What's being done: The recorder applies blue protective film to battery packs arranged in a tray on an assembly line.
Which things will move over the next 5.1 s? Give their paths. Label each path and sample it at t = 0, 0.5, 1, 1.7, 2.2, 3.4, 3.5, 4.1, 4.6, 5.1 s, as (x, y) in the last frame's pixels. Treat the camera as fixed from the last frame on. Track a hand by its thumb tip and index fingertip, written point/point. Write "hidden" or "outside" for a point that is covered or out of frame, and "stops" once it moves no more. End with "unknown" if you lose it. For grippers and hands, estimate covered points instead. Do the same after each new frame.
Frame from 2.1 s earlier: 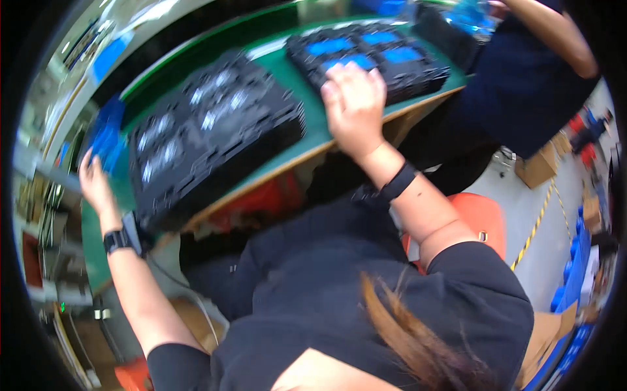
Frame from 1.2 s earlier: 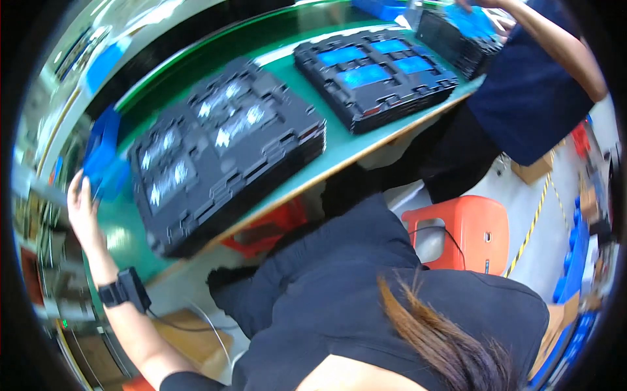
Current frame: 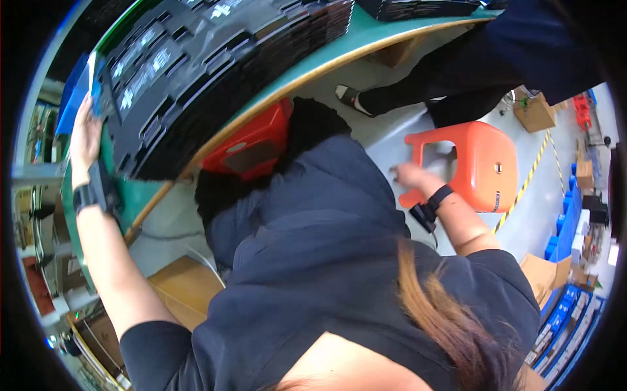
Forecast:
clear plastic sheet with blue films: (95, 83) (98, 97) (111, 87) (119, 71) (113, 85) (98, 63) (98, 73) (89, 61) (71, 83) (73, 100)
left hand: (86, 100)/(90, 91) (89, 113)/(90, 105) (100, 103)/(99, 95) (128, 78)/(124, 69) (113, 97)/(109, 87) (87, 86)/(82, 69) (88, 86)/(83, 69) (77, 86)/(76, 75) (50, 105)/(57, 119) (65, 98)/(63, 131)
right hand: (394, 182)/(390, 174) (387, 142)/(364, 124) outside outside outside (82, 39)/(95, 25) (84, 50)/(93, 35) (101, 59)/(90, 40) unknown

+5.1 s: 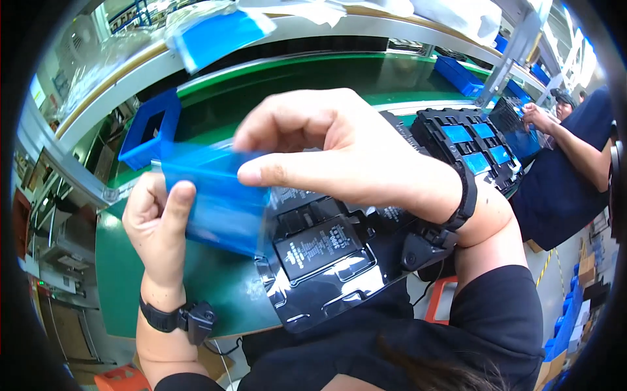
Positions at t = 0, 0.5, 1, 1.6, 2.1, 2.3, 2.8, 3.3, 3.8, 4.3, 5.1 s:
clear plastic sheet with blue films: (216, 205) (171, 147) (184, 141) (193, 136) (184, 139) (190, 141) (191, 136) (191, 134) (223, 171) (234, 176) (234, 205)
blue protective film: (216, 168) (288, 129) (292, 174) (299, 191) (301, 188) (298, 189) (299, 190) (296, 193) (300, 187) stops
left hand: (190, 180)/(167, 209) (120, 149)/(128, 128) (177, 166)/(176, 149) (187, 165)/(187, 145) (189, 164)/(190, 144) (189, 165)/(189, 144) (188, 165)/(188, 145) (188, 164)/(187, 144) (191, 183)/(207, 165) (171, 211)/(177, 142) (213, 206)/(192, 213)
right hand: (258, 170)/(253, 153) (303, 116)/(313, 116) (299, 154)/(309, 159) (304, 169)/(315, 172) (306, 167)/(316, 169) (304, 167)/(315, 170) (305, 167)/(315, 169) (308, 175)/(312, 168) (300, 121)/(287, 85) (277, 191)/(248, 153) (277, 162)/(263, 148)

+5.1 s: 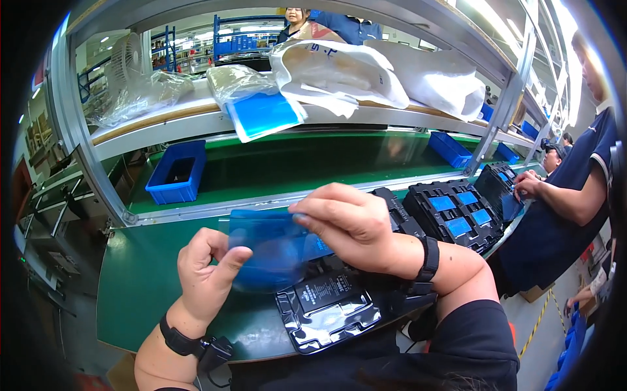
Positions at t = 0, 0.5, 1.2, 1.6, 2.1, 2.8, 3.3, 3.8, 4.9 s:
clear plastic sheet with blue films: (266, 249) (224, 209) (249, 223) (248, 223) (250, 222) (257, 217) (277, 238) (260, 267) (262, 272)
blue protective film: hidden (303, 201) (313, 286) (316, 290) (317, 292) (330, 294) stops
left hand: (246, 249)/(226, 252) (200, 212)/(193, 205) (216, 209)/(209, 192) (215, 211)/(209, 192) (217, 210)/(210, 193) (222, 219)/(216, 198) (233, 231)/(230, 196) (229, 232)/(230, 215) (236, 235)/(221, 244)
right hand: (304, 222)/(297, 210) (335, 200)/(342, 202) (343, 269)/(351, 266) (344, 274)/(354, 272) (343, 276)/(354, 273) (301, 190)/(305, 147) (284, 216)/(283, 199) (267, 269)/(251, 223) (275, 240)/(278, 222)

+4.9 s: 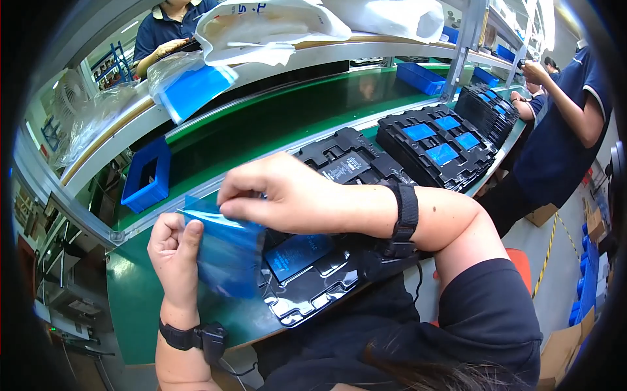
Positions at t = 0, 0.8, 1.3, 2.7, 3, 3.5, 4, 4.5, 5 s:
clear plastic sheet with blue films: (227, 249) (225, 246) (224, 255) (253, 253) (252, 255) (253, 255) (240, 243) (245, 251) (240, 237)
blue protective film: hidden (212, 199) (208, 194) (369, 202) stops
left hand: (195, 219)/(186, 232) (196, 217)/(189, 221) (210, 223)/(203, 217) (218, 223)/(227, 213) (219, 224)/(228, 214) (217, 225)/(226, 214) (189, 223)/(193, 201) (179, 213)/(219, 198) (222, 226)/(205, 182)
right hand: (224, 213)/(226, 194) (231, 217)/(230, 207) (232, 185)/(231, 186) (378, 190)/(386, 188) (378, 191)/(386, 189) (378, 155)/(371, 124) (221, 200)/(239, 189) (258, 210)/(225, 199) (248, 200)/(236, 184)

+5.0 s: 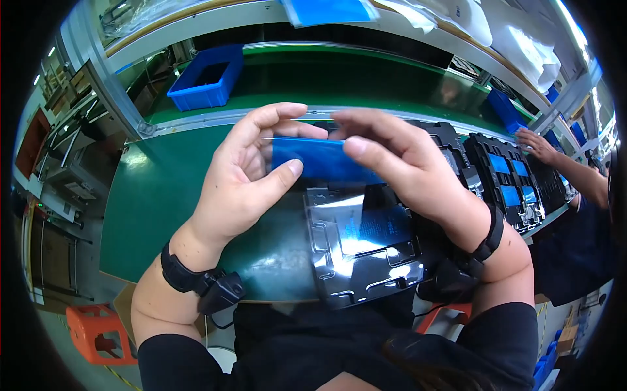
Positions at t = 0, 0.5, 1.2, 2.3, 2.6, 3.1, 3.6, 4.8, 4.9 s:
clear plastic sheet with blue films: (318, 186) (322, 205) (312, 209) (314, 216) (315, 216) (310, 215) (312, 217) (303, 208) (306, 208)
blue protective film: hidden (326, 130) (422, 152) (424, 159) (424, 160) (418, 162) (426, 162) (417, 157) (417, 159)
left hand: (303, 165)/(300, 105) (309, 165)/(302, 148) (288, 159)/(301, 163) (292, 168)/(301, 171) (292, 169)/(301, 172) (291, 168)/(300, 171) (295, 168)/(303, 171) (287, 164)/(294, 168) (290, 166)/(297, 170)
right hand: (354, 149)/(337, 123) (368, 133)/(363, 124) (429, 146)/(435, 145) (433, 152)/(436, 150) (433, 153)/(436, 151) (428, 159)/(436, 147) (477, 174)/(489, 165) (445, 167)/(443, 160) (443, 164)/(441, 155)

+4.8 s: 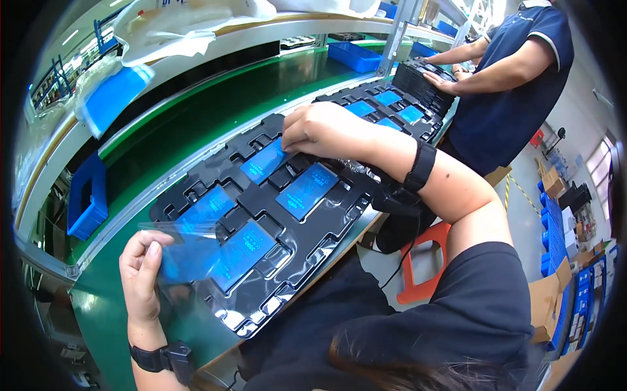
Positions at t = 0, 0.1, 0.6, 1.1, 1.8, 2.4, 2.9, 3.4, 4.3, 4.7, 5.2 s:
blue protective film: (266, 160) (268, 161) (260, 166) (269, 161) (263, 120) (269, 159) (269, 166) (270, 166) (274, 161) (272, 161) (265, 166)
right hand: (294, 152)/(289, 147) (291, 151)/(284, 144) (250, 152)/(261, 141) (276, 147)/(275, 136) (273, 106)/(277, 103) (269, 146)/(278, 142) (271, 151)/(278, 145) (271, 151)/(278, 146) (321, 133)/(316, 120) (304, 155)/(288, 143) (272, 159)/(267, 152)

